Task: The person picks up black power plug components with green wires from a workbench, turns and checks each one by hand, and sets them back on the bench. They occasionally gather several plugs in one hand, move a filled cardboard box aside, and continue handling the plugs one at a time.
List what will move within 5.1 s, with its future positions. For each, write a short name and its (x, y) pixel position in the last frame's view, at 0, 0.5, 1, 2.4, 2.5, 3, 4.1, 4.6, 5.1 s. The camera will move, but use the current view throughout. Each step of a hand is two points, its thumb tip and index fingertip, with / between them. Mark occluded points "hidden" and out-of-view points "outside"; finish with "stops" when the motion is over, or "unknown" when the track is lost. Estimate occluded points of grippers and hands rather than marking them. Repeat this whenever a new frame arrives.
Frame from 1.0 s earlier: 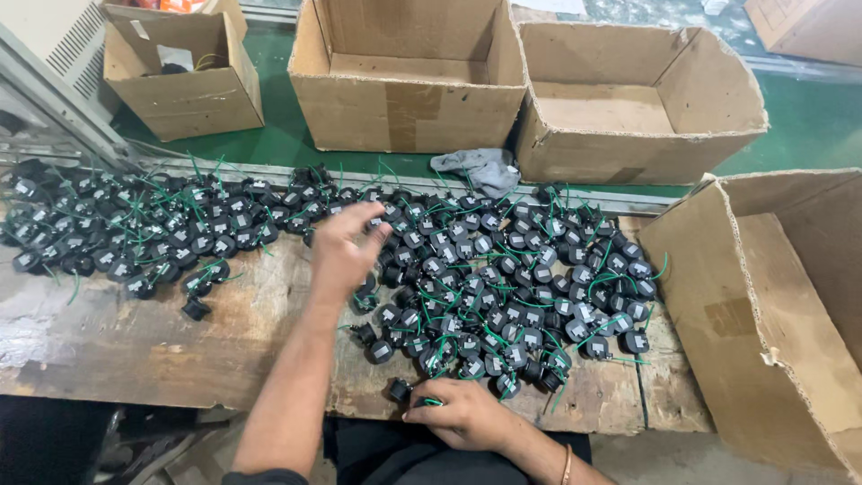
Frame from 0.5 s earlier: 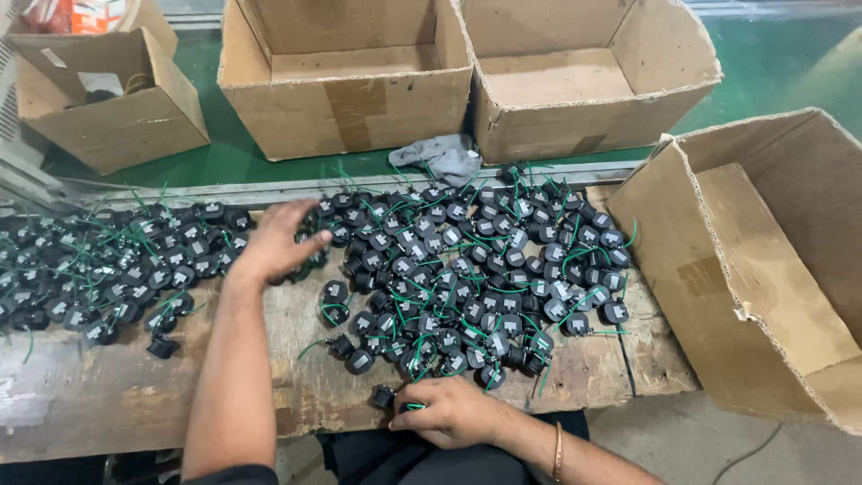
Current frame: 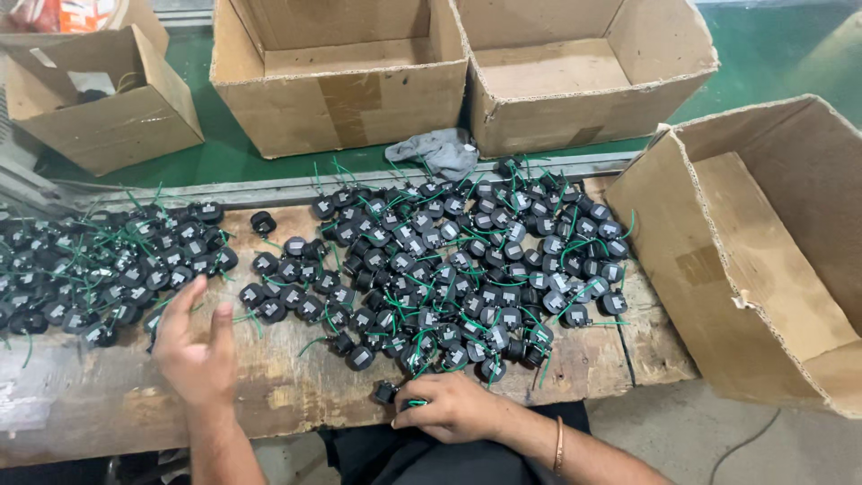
black plug with green wire: (415, 403) (782, 243) hidden hidden hidden hidden hidden hidden hidden
black plug with green wire: (384, 392) (384, 392) (384, 392) (801, 238) (774, 320) stops
handful of black plugs with green wires: hidden hidden hidden (426, 382) (426, 381) (466, 425) (537, 276) (474, 257) (509, 241)
left hand: (240, 305)/(213, 279) (257, 332)/(236, 316) (250, 355)/(256, 348) (405, 400)/(399, 389) (395, 399)/(392, 386) (449, 412)/(451, 409) (450, 272)/(451, 265) (443, 262)/(447, 245) (423, 255)/(439, 249)
right hand: (416, 426)/(397, 427) (733, 252)/(750, 213) (585, 353)/(594, 307) (687, 281)/(726, 249) (625, 315)/(646, 288) (465, 440)/(454, 369) (520, 282)/(512, 252) (471, 279)/(460, 231) (482, 262)/(484, 220)

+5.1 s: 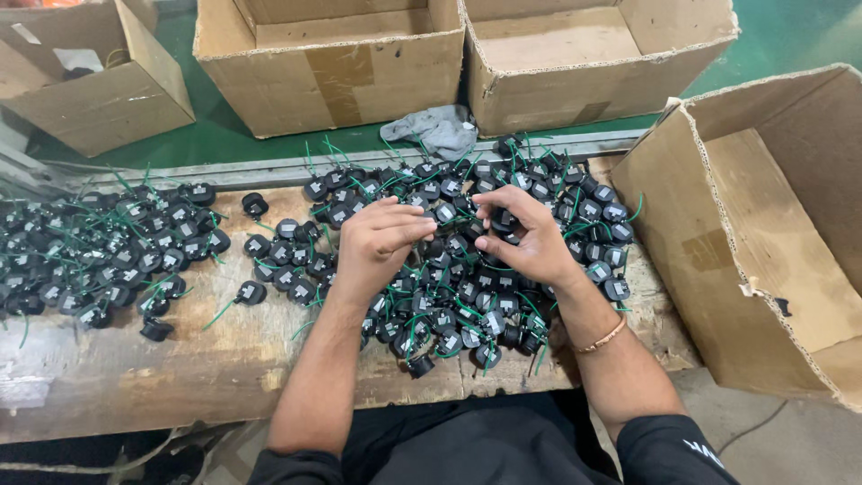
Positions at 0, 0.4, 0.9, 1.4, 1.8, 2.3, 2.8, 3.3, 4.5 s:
handful of black plugs with green wires: (504, 222) (448, 273) (455, 260) (492, 220) (446, 265) (458, 258) (715, 155) (739, 194) (752, 278)
left hand: (414, 236)/(430, 230) (447, 246)/(453, 238) (454, 250)/(430, 242) (412, 222)/(413, 213) (446, 234)/(448, 226) (462, 251)/(439, 240) (401, 214)/(389, 199) (386, 221)/(388, 198) (454, 260)/(431, 247)
right hand: (475, 244)/(477, 200) (443, 295)/(436, 253) (453, 271)/(452, 242) (480, 228)/(473, 195) (451, 282)/(444, 238) (450, 269)/(453, 245) (768, 164)/(753, 137) outside (444, 278)/(444, 249)

